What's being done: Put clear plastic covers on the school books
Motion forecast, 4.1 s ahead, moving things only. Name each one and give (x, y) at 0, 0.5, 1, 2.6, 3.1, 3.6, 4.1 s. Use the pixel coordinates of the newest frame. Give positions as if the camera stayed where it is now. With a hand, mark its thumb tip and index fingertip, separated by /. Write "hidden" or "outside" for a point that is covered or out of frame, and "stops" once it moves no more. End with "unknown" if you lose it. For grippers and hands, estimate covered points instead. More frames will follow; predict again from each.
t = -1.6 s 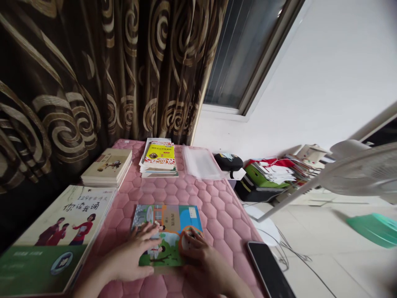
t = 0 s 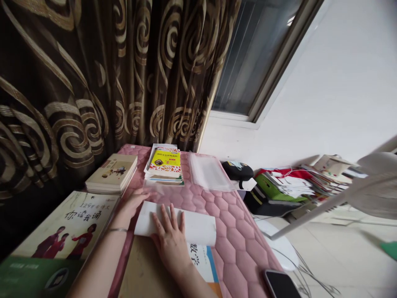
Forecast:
clear plastic book cover: (175, 201) (168, 199) (170, 200) (172, 194) (172, 191) stops
left hand: (154, 194)/(153, 191) (147, 208)/(147, 192) (148, 210)/(149, 192) unknown
right hand: (156, 233)/(152, 213) (154, 237)/(148, 217) (154, 234)/(149, 215) (200, 208)/(203, 200) (201, 207)/(203, 207) unknown

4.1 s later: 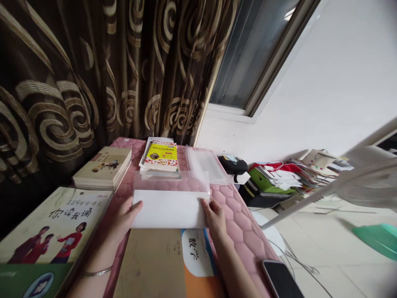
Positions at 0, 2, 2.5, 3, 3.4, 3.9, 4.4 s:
left hand: (146, 202)/(145, 199) (140, 202)/(135, 200) (139, 201)/(135, 199) (139, 201)/(138, 199) (142, 196)/(143, 198) stops

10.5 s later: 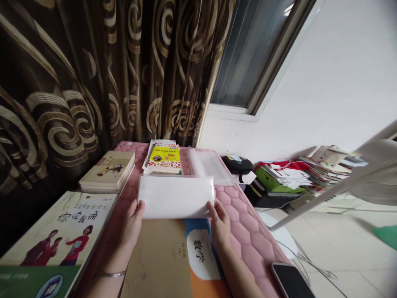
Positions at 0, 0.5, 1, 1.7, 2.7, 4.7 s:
math textbook with colorful cover: (175, 224) (175, 224) (175, 224) (175, 224) (175, 224) (172, 248)
clear plastic book cover: (177, 184) (177, 184) (177, 184) (177, 184) (177, 184) (171, 205)
right hand: (209, 203)/(206, 203) (209, 202)/(207, 208) (209, 203)/(206, 205) (209, 202)/(206, 204) (209, 203)/(206, 205) (201, 208)/(203, 217)

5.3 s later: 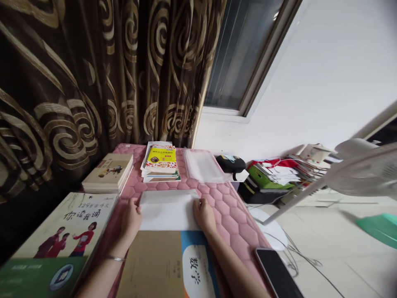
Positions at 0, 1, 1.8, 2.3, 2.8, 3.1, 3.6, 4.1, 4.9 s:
left hand: (137, 207)/(137, 200) (165, 207)/(169, 197) (165, 202)/(166, 191) (150, 201)/(149, 191) (169, 201)/(170, 191) (167, 201)/(169, 191) (140, 213)/(142, 203) (139, 218)/(142, 208) (139, 218)/(142, 208)
right hand: (196, 201)/(196, 202) (171, 217)/(170, 205) (171, 201)/(176, 191) (183, 201)/(188, 192) (175, 200)/(179, 191) (171, 199)/(176, 191) (180, 200)/(187, 191) (141, 196)/(149, 192) (143, 190)/(147, 189)

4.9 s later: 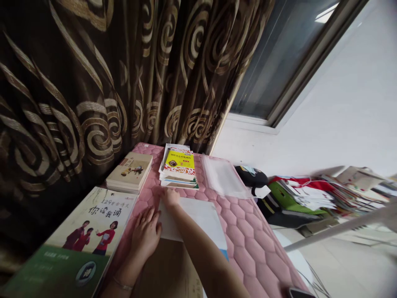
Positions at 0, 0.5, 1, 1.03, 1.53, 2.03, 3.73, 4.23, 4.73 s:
math textbook with colorful cover: (186, 245) (186, 246) (184, 246) (184, 245) (184, 245) (184, 245) (186, 246) (186, 242) (183, 232)
clear plastic book cover: (189, 207) (187, 206) (191, 207) (191, 207) (191, 206) (189, 205) (190, 207) (181, 204) (145, 221)
left hand: (156, 223)/(159, 212) (159, 222)/(161, 211) (215, 233)/(213, 219) (215, 233)/(213, 219) (214, 233)/(213, 219) (208, 224)/(208, 217) (184, 204)/(183, 195) (174, 198)/(172, 194) (145, 216)/(137, 224)
right hand: (161, 193)/(164, 192) (201, 225)/(200, 215) (216, 213)/(217, 212) (216, 212)/(218, 211) (214, 211)/(218, 212) (214, 199)/(217, 202) unknown

